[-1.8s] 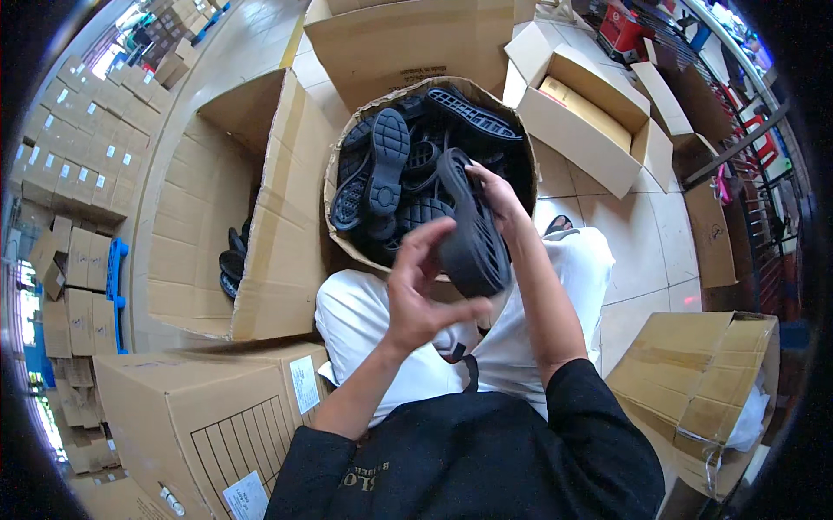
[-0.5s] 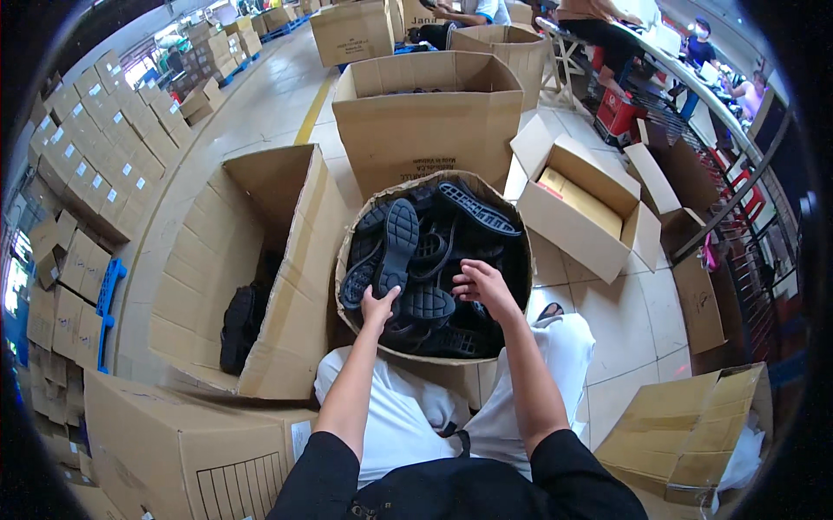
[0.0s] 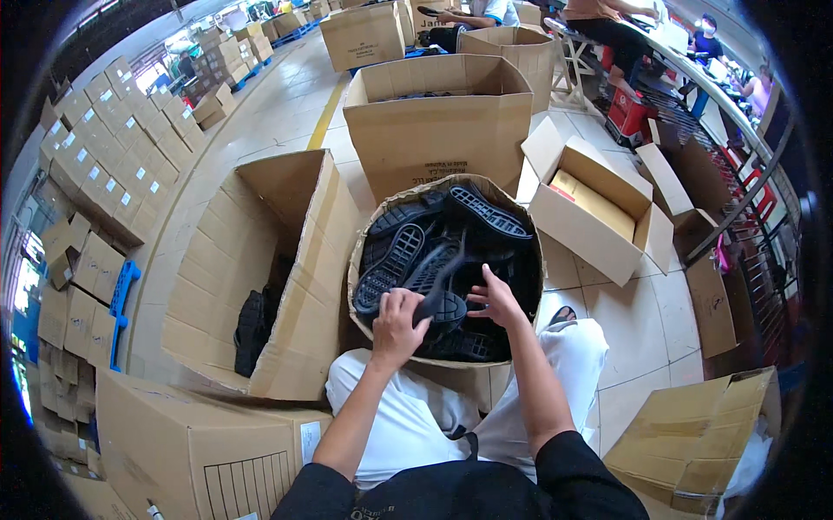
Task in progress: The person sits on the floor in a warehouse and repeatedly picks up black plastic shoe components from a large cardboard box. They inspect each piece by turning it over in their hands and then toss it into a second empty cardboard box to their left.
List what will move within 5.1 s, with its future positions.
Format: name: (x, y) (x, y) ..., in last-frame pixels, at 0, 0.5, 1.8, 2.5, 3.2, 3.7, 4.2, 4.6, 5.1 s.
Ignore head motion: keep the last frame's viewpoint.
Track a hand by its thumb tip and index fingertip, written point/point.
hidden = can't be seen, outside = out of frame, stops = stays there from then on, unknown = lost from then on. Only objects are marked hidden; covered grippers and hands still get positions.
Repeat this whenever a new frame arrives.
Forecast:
black shoe sole: (439, 286) (476, 330) (271, 258) (253, 327) (253, 327) (253, 327) (253, 327) (253, 327) hidden
black shoe sole: (445, 309) (445, 309) (445, 309) (436, 305) (463, 290) (489, 309) (468, 318) (391, 293) (234, 247)
left hand: (425, 318)/(420, 300) (460, 393)/(486, 381) (245, 304)/(217, 299) (350, 320)/(321, 300) (439, 331)/(406, 287) (470, 369)/(466, 308) (467, 395)/(451, 311) (321, 304)/(356, 298) (196, 292)/(231, 263)
right hand: (485, 266)/(479, 276) (494, 255)/(478, 251) (486, 260)/(474, 266) (441, 305)/(448, 287) (506, 319)/(500, 284) (541, 267)/(512, 253) (510, 248)/(505, 260) (474, 272)/(458, 278) (445, 381)/(435, 340)

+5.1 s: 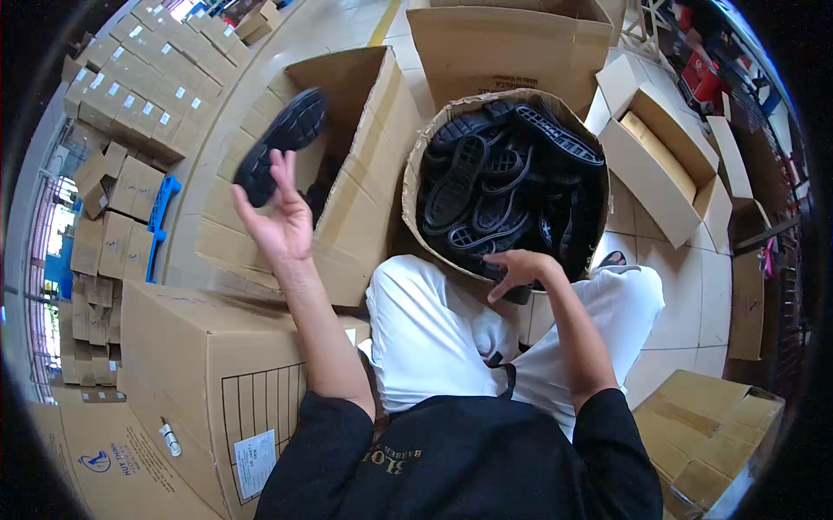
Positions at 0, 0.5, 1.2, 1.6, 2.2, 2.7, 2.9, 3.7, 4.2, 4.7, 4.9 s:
black shoe sole: (281, 144) (300, 215) (300, 215) (300, 215) (300, 215) hidden hidden hidden hidden hidden hidden
black shoe sole: (501, 272) (505, 263) (556, 241) (555, 250) (446, 192) (282, 226) (282, 226) (282, 226) hidden hidden hidden
black shoe sole: (558, 134) (558, 134) (558, 134) (558, 134) (558, 134) (558, 134) (561, 139) (558, 144) (542, 197) (507, 204) (440, 180)
left hand: (235, 186)/(277, 156) (511, 264)/(529, 276) (540, 325)/(536, 269) (537, 339)/(527, 250) (360, 200)/(398, 174) (302, 220)/(329, 205) (322, 219)/(342, 204) (402, 231)/(403, 213) (530, 313)/(526, 245) (526, 286)/(482, 198) (377, 192)/(409, 179)
right hand: (493, 302)/(488, 257) (538, 246)/(533, 220) (577, 175)/(583, 166) (572, 178)/(565, 167) (553, 181)/(537, 188) (580, 154)/(589, 152) (598, 150)/(600, 155) (586, 107)/(589, 93) (575, 114)/(569, 88) (530, 148)/(518, 141) (528, 144)/(511, 167)

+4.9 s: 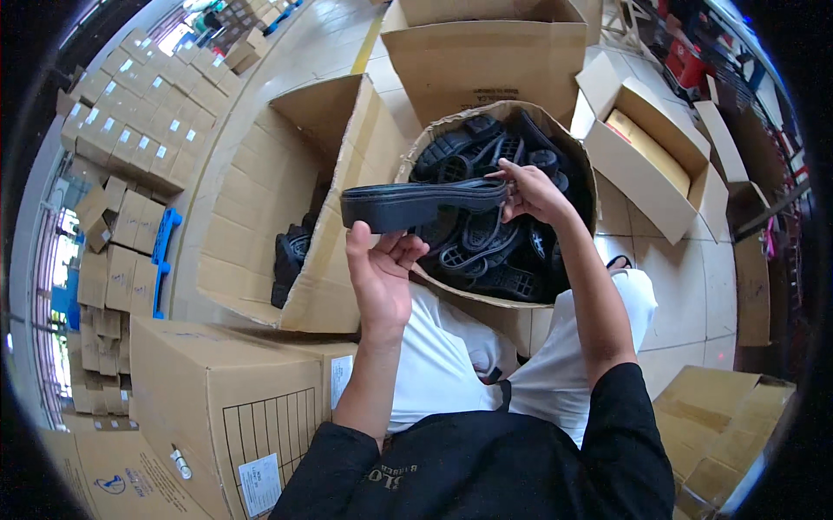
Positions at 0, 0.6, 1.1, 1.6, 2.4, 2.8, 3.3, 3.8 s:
black shoe sole: (423, 203) (274, 235) (287, 265) stops
black shoe sole: hidden hidden (571, 233) (556, 249) (524, 242) (537, 252) (493, 247) (285, 188)
left hand: (350, 229)/(382, 211) (272, 241)/(296, 224) (345, 248)/(354, 235) (381, 267)/(386, 255) (446, 271)/(434, 251) (505, 346)/(512, 287) (462, 285)/(463, 241) (228, 242)/(265, 203)
right hand: (504, 159)/(491, 184) (552, 215)/(571, 204) (558, 239)/(575, 208) (552, 275)/(561, 224) (579, 220)/(569, 189) (566, 199)/(558, 164) (525, 210)/(524, 217) (576, 221)/(551, 229)

